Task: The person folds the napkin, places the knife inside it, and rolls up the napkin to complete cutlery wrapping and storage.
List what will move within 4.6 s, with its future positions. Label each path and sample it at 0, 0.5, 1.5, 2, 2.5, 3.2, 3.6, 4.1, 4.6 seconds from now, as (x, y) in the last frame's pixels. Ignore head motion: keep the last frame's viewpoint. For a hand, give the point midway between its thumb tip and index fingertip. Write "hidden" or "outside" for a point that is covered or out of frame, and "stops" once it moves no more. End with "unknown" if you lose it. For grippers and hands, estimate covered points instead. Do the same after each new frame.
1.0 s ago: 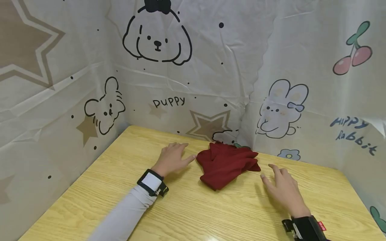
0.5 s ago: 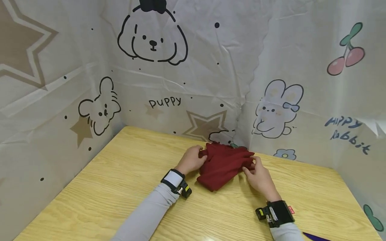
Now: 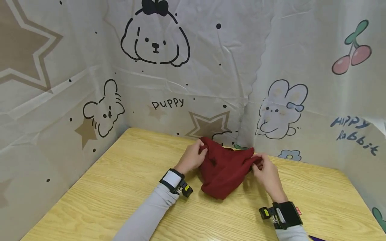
dark red cloth napkin: (226, 167) (229, 167) (211, 188) (214, 187) (222, 183) (224, 181) (225, 182) (228, 182) (222, 187)
left hand: (201, 148) (176, 132) (167, 155) (167, 139) (165, 145) (162, 157) (155, 169) (159, 149) (156, 168)
right hand: (247, 158) (276, 158) (238, 163) (249, 165) (271, 172) (276, 182) (277, 202) (298, 209) (287, 215)

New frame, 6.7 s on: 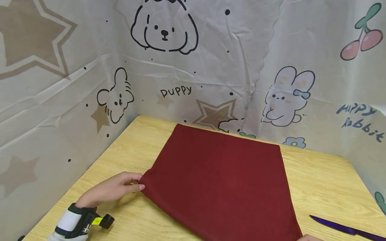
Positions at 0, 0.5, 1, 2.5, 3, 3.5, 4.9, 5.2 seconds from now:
dark red cloth napkin: (223, 184) (218, 189) (218, 188) (218, 188) (220, 184) (222, 182) (254, 170) (254, 172)
left hand: (142, 187) (136, 187) (151, 178) (162, 137) stops

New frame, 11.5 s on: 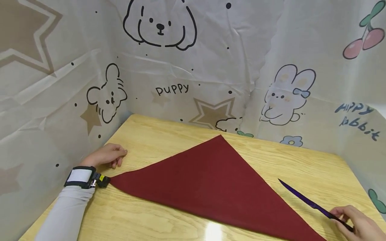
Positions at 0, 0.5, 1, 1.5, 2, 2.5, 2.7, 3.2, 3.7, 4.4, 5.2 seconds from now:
dark red cloth napkin: (214, 185) (214, 185) (214, 185) (214, 185) (213, 181) (215, 181) (218, 181) (236, 184) (230, 180) (231, 188) (223, 185)
shiny purple knife: (315, 205) (224, 200) (207, 211) (205, 210) (205, 210) (205, 210) (205, 210) (205, 210) hidden hidden hidden
left hand: (124, 154) (124, 154) (124, 154) (124, 158) (109, 177) (116, 167) (134, 163) (219, 180) (241, 213) (225, 173) (171, 139)
right hand: (316, 211) (235, 203) (215, 211) (256, 202) (296, 222) (296, 222) (297, 222) (301, 221) (300, 219) (300, 220) (296, 212)

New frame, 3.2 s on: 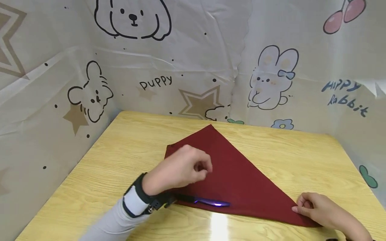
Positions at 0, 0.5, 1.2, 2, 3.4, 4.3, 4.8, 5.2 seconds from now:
dark red cloth napkin: (220, 174) (216, 170) (220, 178) (212, 175) (195, 165) (199, 164) stops
left hand: (202, 171) (228, 201) (211, 164) (160, 134) (160, 134) (184, 198) (187, 192) (184, 190)
right hand: (289, 205) (288, 203) (288, 204) (283, 196) (175, 187) (209, 201) (210, 196) (210, 190)

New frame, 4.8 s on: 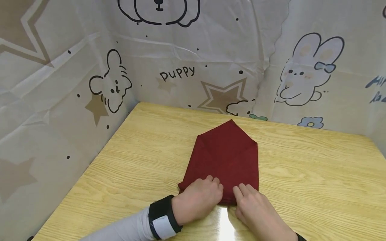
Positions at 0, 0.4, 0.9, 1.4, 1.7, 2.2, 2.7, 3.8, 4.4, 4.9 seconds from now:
dark red cloth napkin: (224, 163) (225, 161) (226, 160) (227, 159) (226, 158) (226, 158) (226, 157) stops
left hand: (209, 192) (206, 190) (210, 182) (210, 179) (210, 194) (211, 187) (210, 186) (207, 175) stops
right hand: (235, 199) (234, 192) (233, 186) (226, 197) (226, 196) (228, 192) (230, 189) (232, 183) stops

